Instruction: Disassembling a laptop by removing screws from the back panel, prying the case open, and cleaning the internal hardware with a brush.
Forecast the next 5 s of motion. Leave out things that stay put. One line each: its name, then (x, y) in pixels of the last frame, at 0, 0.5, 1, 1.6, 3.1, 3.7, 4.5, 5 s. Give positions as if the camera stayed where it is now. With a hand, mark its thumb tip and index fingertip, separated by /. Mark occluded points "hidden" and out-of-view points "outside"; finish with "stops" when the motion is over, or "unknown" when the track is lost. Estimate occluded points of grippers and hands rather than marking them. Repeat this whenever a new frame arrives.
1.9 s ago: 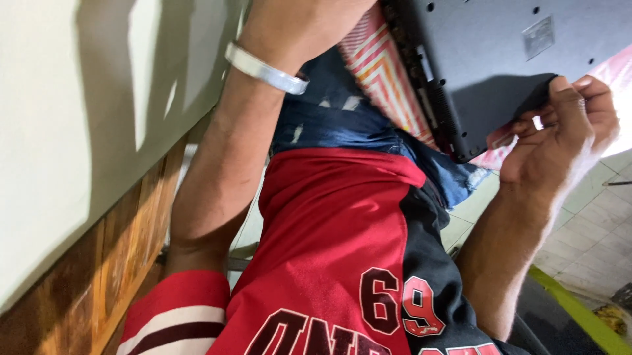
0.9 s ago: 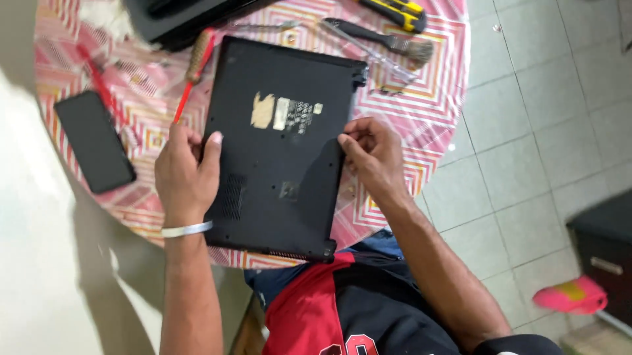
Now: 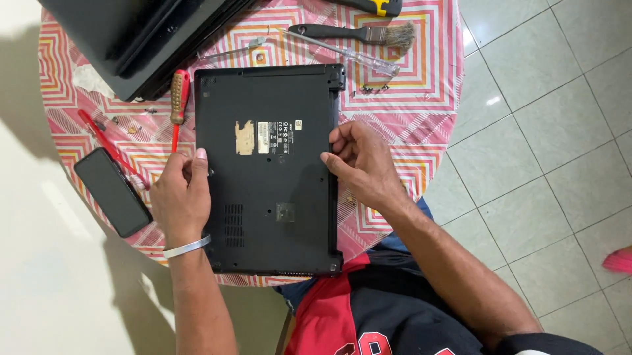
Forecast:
black laptop body: (267, 170) (275, 182) (278, 186) (288, 184) (286, 192) (280, 185) (279, 188) (290, 187)
black laptop back panel: (267, 170) (275, 182) (278, 186) (288, 184) (286, 192) (280, 185) (279, 188) (290, 187)
left hand: (195, 151)/(195, 172) (210, 142)/(207, 166) (207, 141)/(202, 161) (218, 137)/(215, 152) (240, 279)/(223, 273) (235, 264)/(218, 268) (234, 265)/(216, 267) (229, 265)/(217, 267)
right hand: (327, 160)/(333, 143) (340, 206)/(339, 184) (367, 151)/(376, 104) (380, 166)/(385, 133) (341, 138)/(365, 124) (327, 135)/(341, 114) (325, 134)/(334, 111) (341, 61)/(337, 45)

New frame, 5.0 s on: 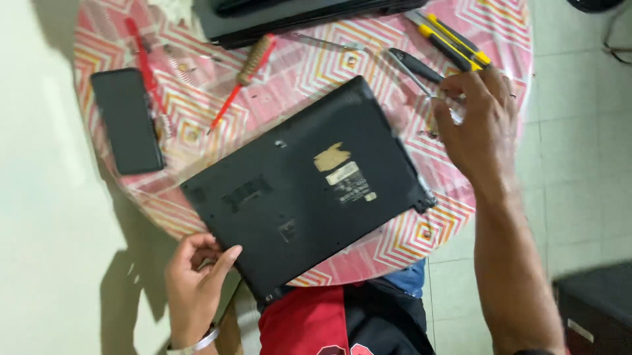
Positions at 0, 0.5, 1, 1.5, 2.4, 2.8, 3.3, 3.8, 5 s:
red screwdriver: (244, 81) (238, 97) (352, 190) (359, 190) (353, 191) (350, 212) (338, 191) (343, 197) (359, 170)
left hand: (233, 249)/(216, 246) (230, 255)/(214, 250) (322, 211)/(320, 197) (346, 204)/(341, 199) (356, 202)/(342, 198) (358, 210)/(364, 186) (363, 206)/(340, 195) (362, 212)/(362, 182) (355, 198)/(345, 173)
right hand: (436, 102)/(440, 87) (283, 79)/(255, 72) (341, 195)/(342, 199) (348, 212)/(349, 201) (365, 242)/(330, 201) (379, 260)/(333, 225) (345, 231)/(339, 217) (358, 262)/(341, 220) (347, 223)/(356, 193)

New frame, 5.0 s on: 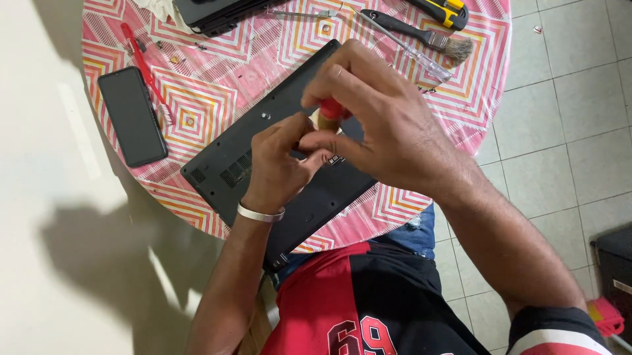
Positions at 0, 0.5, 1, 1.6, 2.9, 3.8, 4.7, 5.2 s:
red screwdriver: (330, 116) (309, 125) (320, 126) (317, 124) (433, 82) (399, 106) (409, 108) (404, 110)
left hand: (339, 152)/(321, 125) (334, 152)/(326, 142) (336, 156)/(324, 152) (333, 152)/(331, 151) (320, 163)/(317, 161) (325, 168)/(315, 164) (392, 62)/(390, 55) (407, 82)/(409, 75)
right hand: (300, 141)/(307, 115) (296, 149)/(308, 115) (296, 145)/(315, 127) (324, 159)/(289, 115) (458, 78)/(464, 55) (412, 114)/(416, 108) (440, 121)/(448, 97) (433, 125)/(445, 94)

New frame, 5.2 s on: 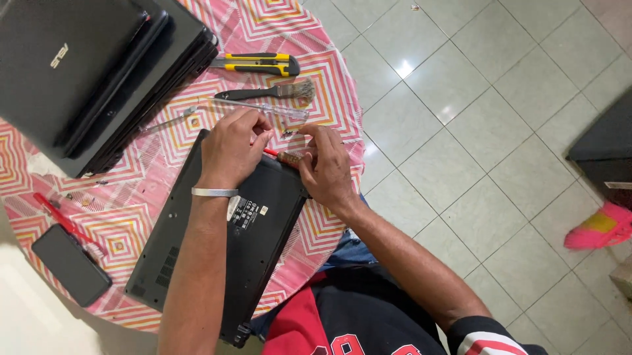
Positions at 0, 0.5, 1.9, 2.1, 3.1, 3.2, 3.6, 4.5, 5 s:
black laptop body: (219, 235) (224, 236) (236, 223) stops
black laptop back panel: (219, 235) (223, 237) (99, 180) (76, 169) (64, 289) (91, 288) (184, 256) (151, 220) (117, 236)
red screwdriver: (281, 157) (268, 165) stops
black-handled paintbrush: (267, 93) (267, 93) (267, 93) (267, 93) (267, 93) (267, 93) (261, 91) (124, 193) (158, 258)
left hand: (268, 136)/(265, 132) (126, 308)/(123, 304) outside outside outside outside outside (78, 344)/(62, 300) (91, 333)/(65, 305)
right hand: (309, 158)/(300, 133) (291, 183)/(275, 161) (177, 177)/(167, 153) (154, 142)/(173, 135) (293, 121)/(285, 115) (300, 105)/(293, 96) (294, 110)/(276, 85) (97, 201)/(85, 207) (105, 266)/(100, 265)

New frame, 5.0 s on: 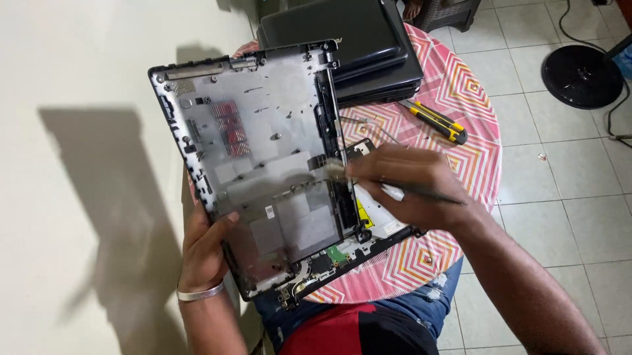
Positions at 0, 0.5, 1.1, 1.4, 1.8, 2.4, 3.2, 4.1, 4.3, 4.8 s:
black laptop back panel: (262, 163) (247, 143) (239, 130) (264, 137) (306, 137) (292, 129) (243, 120) (262, 119) (274, 125) (284, 144)
black-handled paintbrush: (395, 183) (372, 241) (369, 244) (378, 224) (340, 224) (330, 280) (358, 267) (410, 230) (459, 220) (462, 212)
left hand: (235, 209)/(232, 180) (243, 196)/(232, 189) (234, 188)/(229, 186) (253, 184)/(240, 172) (258, 202)/(251, 180) (238, 185)/(240, 192) (222, 186)/(212, 174) (242, 180)/(237, 165) stops
right hand: (361, 166)/(351, 164) (347, 226)/(342, 223) (352, 228)/(349, 225) (348, 219)/(344, 211) (325, 210)/(322, 208) (324, 256)/(317, 254) (344, 266)/(338, 260) (380, 205)/(378, 202) (410, 207)/(407, 203) (420, 209)/(415, 203)

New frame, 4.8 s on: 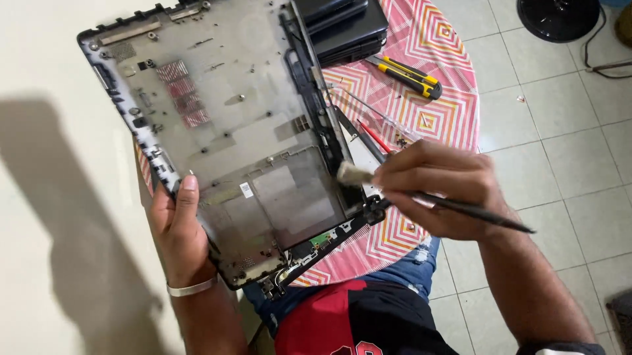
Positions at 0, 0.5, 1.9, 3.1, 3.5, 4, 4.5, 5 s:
black laptop back panel: (232, 133) (239, 134) (311, 148) (277, 90) (234, 102) (253, 141) (242, 181) (225, 175)
black-handled paintbrush: (433, 200) (440, 221) (307, 76) (336, 216) (564, 207) (335, 59) (331, 63) outside
left hand: (186, 179)/(179, 165) (192, 179)/(196, 188) (252, 172)/(266, 149) (239, 167)/(240, 155) (174, 163)/(169, 140) (255, 174)/(264, 188) (121, 191)/(177, 160) (198, 197)/(175, 158)
right hand: (391, 191)/(384, 185) (387, 221)/(388, 210) (245, 74)/(233, 61) (305, 191)/(292, 176) (486, 185)/(451, 181) (286, 75)/(298, 18) (290, 61)/(294, 46) outside

